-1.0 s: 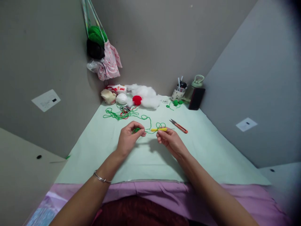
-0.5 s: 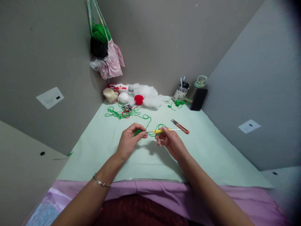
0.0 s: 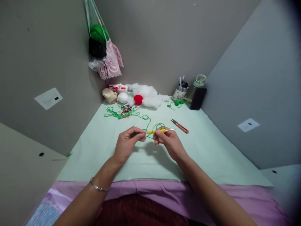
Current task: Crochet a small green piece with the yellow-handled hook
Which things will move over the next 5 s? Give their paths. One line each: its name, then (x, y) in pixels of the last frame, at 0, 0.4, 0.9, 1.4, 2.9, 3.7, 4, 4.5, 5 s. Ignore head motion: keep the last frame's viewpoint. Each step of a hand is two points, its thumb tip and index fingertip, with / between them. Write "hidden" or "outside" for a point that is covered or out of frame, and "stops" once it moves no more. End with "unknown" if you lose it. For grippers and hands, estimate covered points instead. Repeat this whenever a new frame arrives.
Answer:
yellow-handled crochet hook: (156, 131) (146, 130) (144, 127) (143, 129) (167, 142) (168, 147) (169, 145) (175, 147) (181, 156)
small green crochet piece with trailing yarn: (140, 134) (131, 133) (129, 131) (128, 132) (153, 140) (155, 149) (154, 147) (153, 147) (151, 146)
left hand: (146, 134)/(144, 133) (137, 129)/(133, 130) (134, 126)/(130, 127) (133, 128)/(129, 129) (158, 145)/(152, 132) (158, 141)/(159, 142) (158, 148)/(153, 144) (158, 146)/(154, 145) (156, 146)/(150, 144)
right hand: (154, 132)/(155, 135) (174, 123)/(173, 126) (174, 133)/(173, 135) (168, 136)/(169, 143) (158, 142)/(160, 142) (160, 151)/(160, 151) (159, 150)/(162, 146) (169, 143)/(162, 139) (170, 151)/(167, 150)

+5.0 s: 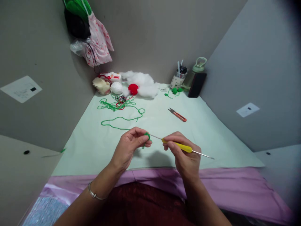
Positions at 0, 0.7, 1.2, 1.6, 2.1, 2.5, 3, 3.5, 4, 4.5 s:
yellow-handled crochet hook: (178, 146) (175, 146) (175, 144) (182, 142) (181, 142) (181, 144) (180, 146) (186, 146) (183, 147) (179, 150)
small green crochet piece with trailing yarn: (147, 137) (150, 140) (150, 141) (149, 140) (149, 141) (149, 141) (150, 141) (150, 143) (150, 142) (152, 144)
left hand: (151, 136)/(145, 135) (155, 140)/(150, 138) (154, 138)/(145, 138) (150, 137)/(148, 135) (151, 138)/(150, 136) (151, 137)/(150, 136) (153, 139)/(150, 137) (153, 140)/(150, 139) (153, 140)/(150, 138) (154, 142)/(152, 140)
right hand: (166, 141)/(164, 140) (164, 142)/(161, 141) (166, 139)/(162, 138) (176, 136)/(171, 138) (174, 135)/(169, 138) (173, 138)/(168, 140) (171, 140)/(166, 141) (180, 138)/(173, 141) (174, 142)/(168, 143) (169, 144)/(163, 144)

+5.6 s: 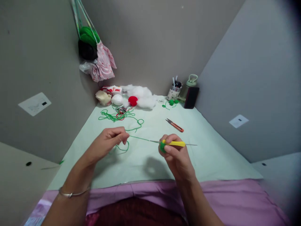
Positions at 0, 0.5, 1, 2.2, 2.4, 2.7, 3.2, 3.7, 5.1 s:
yellow-handled crochet hook: (174, 143) (177, 150) (170, 149) (173, 148) (175, 150) (175, 150) (176, 143) (182, 150) (184, 158)
small green crochet piece with trailing yarn: (162, 147) (160, 147) (155, 145) (151, 148) (151, 149) (153, 149) (150, 149) (148, 150) (147, 149)
left hand: (129, 133)/(122, 144) (129, 124)/(137, 146) (153, 149)/(155, 139) (151, 146)/(147, 130) (153, 146)/(143, 126) (155, 148)/(145, 126) (152, 148)/(146, 128) (149, 149)/(146, 131) (149, 146)/(149, 134)
right hand: (165, 146)/(169, 144) (157, 148)/(164, 147) (155, 148)/(160, 146) (159, 146)/(157, 145) (161, 147)/(157, 147) (159, 148)/(156, 147) (167, 141)/(162, 144) (168, 149)/(160, 151) (167, 152)/(160, 150)

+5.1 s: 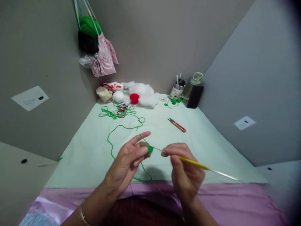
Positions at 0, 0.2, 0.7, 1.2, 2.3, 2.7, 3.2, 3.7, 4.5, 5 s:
yellow-handled crochet hook: (190, 161) (185, 152) (179, 153) (183, 152) (190, 157) (189, 169) (168, 186) (182, 154) (183, 147) (190, 161)
small green crochet piece with trailing yarn: (149, 149) (154, 153) (155, 152) (156, 153) (152, 152) (151, 151) (156, 155) (154, 153) (153, 151) (151, 151)
left hand: (152, 147)/(152, 134) (154, 150)/(152, 133) (158, 152)/(150, 131) (157, 151)/(154, 135) (154, 151)/(151, 135) (153, 150)/(149, 136) (157, 154)/(151, 135) (157, 153)/(154, 136) (156, 150)/(154, 138) (153, 151)/(152, 138)
right hand: (170, 154)/(163, 152) (169, 148)/(162, 151) (161, 150)/(154, 149) (167, 148)/(162, 149) (172, 154)/(165, 156) (166, 159)/(159, 158) (157, 161)/(149, 156) (164, 149)/(158, 149) (171, 146)/(165, 147) (170, 156)/(163, 155)

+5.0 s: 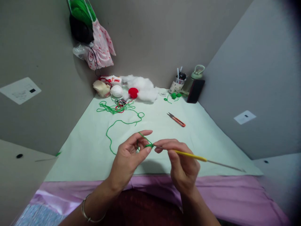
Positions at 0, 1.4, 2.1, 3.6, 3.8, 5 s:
yellow-handled crochet hook: (189, 155) (182, 146) (190, 158) (183, 147) (182, 145) (179, 171)
right hand: (168, 150)/(161, 149) (165, 142)/(160, 142) (168, 152)/(162, 151) (165, 143)/(159, 143) (167, 143)/(162, 143) (160, 153)/(152, 150)

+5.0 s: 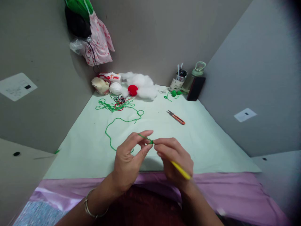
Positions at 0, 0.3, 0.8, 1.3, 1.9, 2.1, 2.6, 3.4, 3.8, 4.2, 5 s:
yellow-handled crochet hook: (179, 168) (185, 156) (179, 149) (180, 142) (186, 144) (185, 151) (188, 148) (179, 142) (175, 164) (176, 161) (185, 138)
left hand: (153, 144)/(152, 133) (151, 139)/(152, 128) (155, 142)/(153, 130) (153, 143)/(154, 131) (152, 143)/(152, 131) (148, 145)/(153, 134) (149, 139)/(150, 128) (155, 146)/(155, 132) (154, 139)/(154, 129) (154, 140)/(155, 130) (153, 143)/(152, 129)
right hand: (159, 151)/(151, 147) (164, 147)/(157, 143) (160, 143)/(154, 141) (165, 139)/(160, 141) (170, 142)/(162, 143) (165, 148)/(158, 147) (169, 143)/(164, 142) (166, 140)/(160, 141) (159, 148)/(154, 143) (160, 145)/(155, 141) (172, 137)/(164, 139)

